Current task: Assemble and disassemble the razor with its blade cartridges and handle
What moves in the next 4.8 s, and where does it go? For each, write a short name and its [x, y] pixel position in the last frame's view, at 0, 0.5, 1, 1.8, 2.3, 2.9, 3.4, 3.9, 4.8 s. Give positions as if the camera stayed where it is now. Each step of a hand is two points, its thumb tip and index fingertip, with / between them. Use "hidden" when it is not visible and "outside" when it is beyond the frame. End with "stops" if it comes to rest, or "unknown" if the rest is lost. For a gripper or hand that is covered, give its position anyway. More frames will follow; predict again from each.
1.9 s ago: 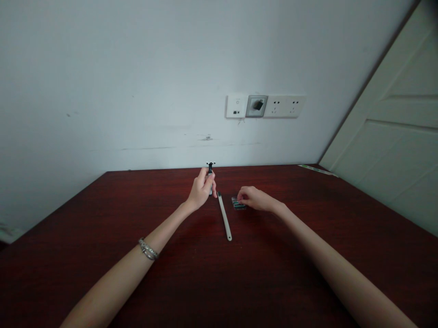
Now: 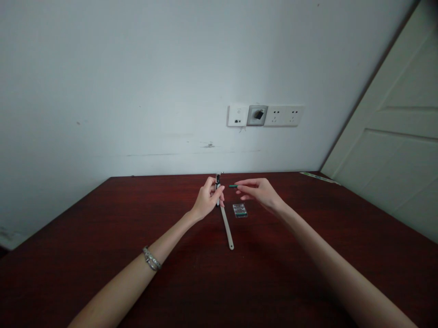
black and green blade cartridge: [233, 186] [233, 185] [234, 185] [232, 185] [231, 189] [232, 196] [230, 195] [229, 187] [227, 182]
left hand: [224, 187]/[219, 188] [225, 188]/[220, 188] [225, 186]/[221, 186] [227, 187]/[226, 188] [229, 189]/[228, 191] [232, 192]/[226, 201] [231, 193]/[222, 199] [229, 188]/[223, 194] [228, 184]/[226, 184]
right hand: [237, 188]/[236, 185] [236, 185]/[235, 185] [237, 188]/[235, 182] [237, 186]/[235, 183] [236, 189]/[235, 190] [236, 196]/[234, 197] [237, 192]/[233, 194] [238, 190]/[231, 184] [231, 186]/[231, 186]

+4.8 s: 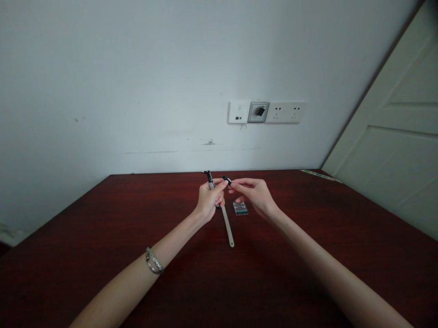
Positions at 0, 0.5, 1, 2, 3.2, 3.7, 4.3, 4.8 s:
black and silver razor handle: [211, 187] [218, 186] [217, 189] [212, 186] [223, 186] [235, 188] [241, 191] [247, 190]
black and green blade cartridge: [227, 180] [236, 174] [236, 186] [228, 181] [236, 174] [234, 175] [232, 178] [233, 172]
left hand: [228, 182]/[227, 182] [217, 177]/[224, 182] [230, 186]/[231, 189] [228, 182]/[227, 183] [225, 181]/[231, 183] [241, 190]/[243, 184] [249, 196]/[249, 195] [226, 171]/[228, 167]
right hand: [232, 184]/[231, 184] [242, 179]/[240, 178] [240, 182]/[236, 182] [233, 189]/[230, 183] [243, 176]/[240, 173] [240, 178]/[238, 176] [240, 179]/[236, 177] [245, 175]/[240, 174]

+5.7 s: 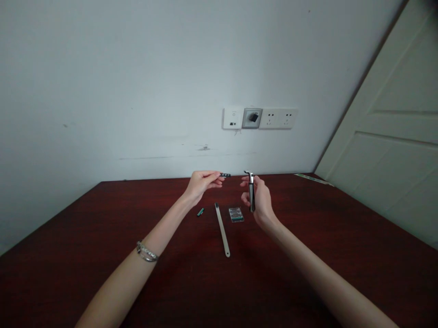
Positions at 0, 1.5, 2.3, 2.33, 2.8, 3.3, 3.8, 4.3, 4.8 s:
black and silver razor handle: [252, 192] [229, 203] stops
right hand: [254, 177]/[245, 180] [230, 192]/[225, 202] [225, 190]/[218, 194] stops

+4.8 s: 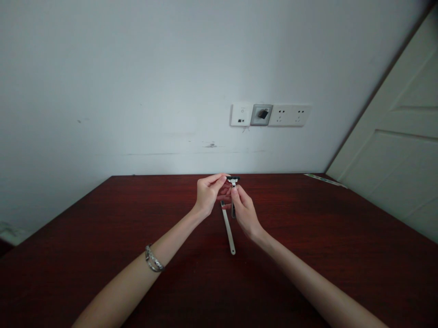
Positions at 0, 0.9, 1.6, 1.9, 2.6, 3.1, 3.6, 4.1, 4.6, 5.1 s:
black and silver razor handle: [233, 200] [232, 200] [232, 200] [234, 199] [236, 193] [237, 193] [236, 193] [233, 194] [221, 222] [215, 232]
black and green blade cartridge: [233, 178] [234, 179] [233, 176] [231, 176] [236, 170] [239, 170] [240, 170] [237, 174] [217, 199] [212, 213]
left hand: [226, 178]/[229, 177] [227, 178]/[229, 178] [225, 178]/[228, 175] [224, 177]/[226, 172] [222, 181]/[225, 182] [237, 195]/[237, 197] [238, 196]/[237, 199] [236, 199]/[235, 202] [201, 193]/[199, 196] [198, 200]/[197, 201]
right hand: [232, 188]/[224, 193] [231, 188]/[225, 196] [230, 189]/[225, 194] [228, 190]/[229, 189] [238, 181]/[230, 180] [240, 180]/[233, 180] [239, 181]/[234, 180] [231, 189]/[233, 188] [217, 216]/[220, 219] [212, 228]/[215, 224]

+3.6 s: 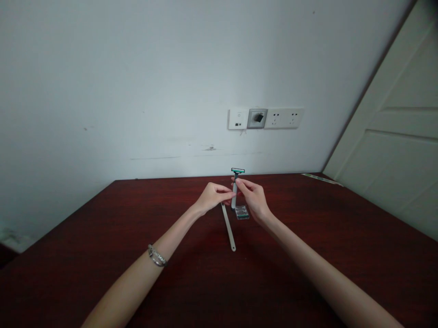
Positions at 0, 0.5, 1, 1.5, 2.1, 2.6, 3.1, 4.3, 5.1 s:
black and silver razor handle: [235, 192] [232, 194] [221, 222] [216, 232] stops
black and green blade cartridge: [238, 170] [236, 174] [217, 200] [212, 213] [211, 213] stops
left hand: [237, 194]/[236, 198] [235, 197]/[234, 201] [202, 194]/[200, 196] [200, 201]/[198, 202] [200, 202]/[200, 204] [199, 202]/[199, 204] [199, 202]/[200, 204] [202, 214]/[210, 205] [203, 212]/[208, 206]
right hand: [237, 181]/[232, 180] [230, 188]/[233, 188] [218, 214]/[220, 217] [214, 226]/[216, 223] [213, 225]/[214, 226] [210, 226]/[215, 223] [208, 224]/[215, 221] [238, 195]/[237, 199] [237, 196]/[235, 201]

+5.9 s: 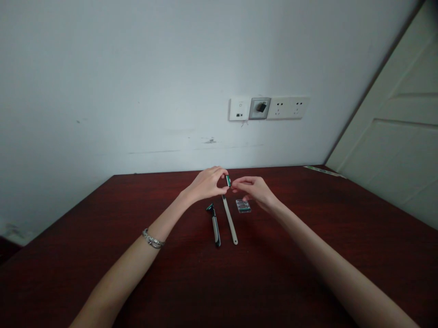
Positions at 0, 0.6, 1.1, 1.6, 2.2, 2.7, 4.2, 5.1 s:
black and green blade cartridge: [228, 180] [231, 180] [232, 182] [232, 182] [233, 184] [234, 186] [244, 206] [243, 205]
left hand: [227, 187]/[228, 177] [230, 186]/[231, 176] [227, 184]/[229, 183] [226, 185]/[228, 185] stops
right hand: [234, 185]/[234, 185] [234, 183]/[234, 183] [238, 183]/[235, 183] [238, 183]/[234, 181] [242, 179]/[240, 180] [242, 187]/[239, 185] [250, 205]/[248, 205] [249, 205]/[248, 206]

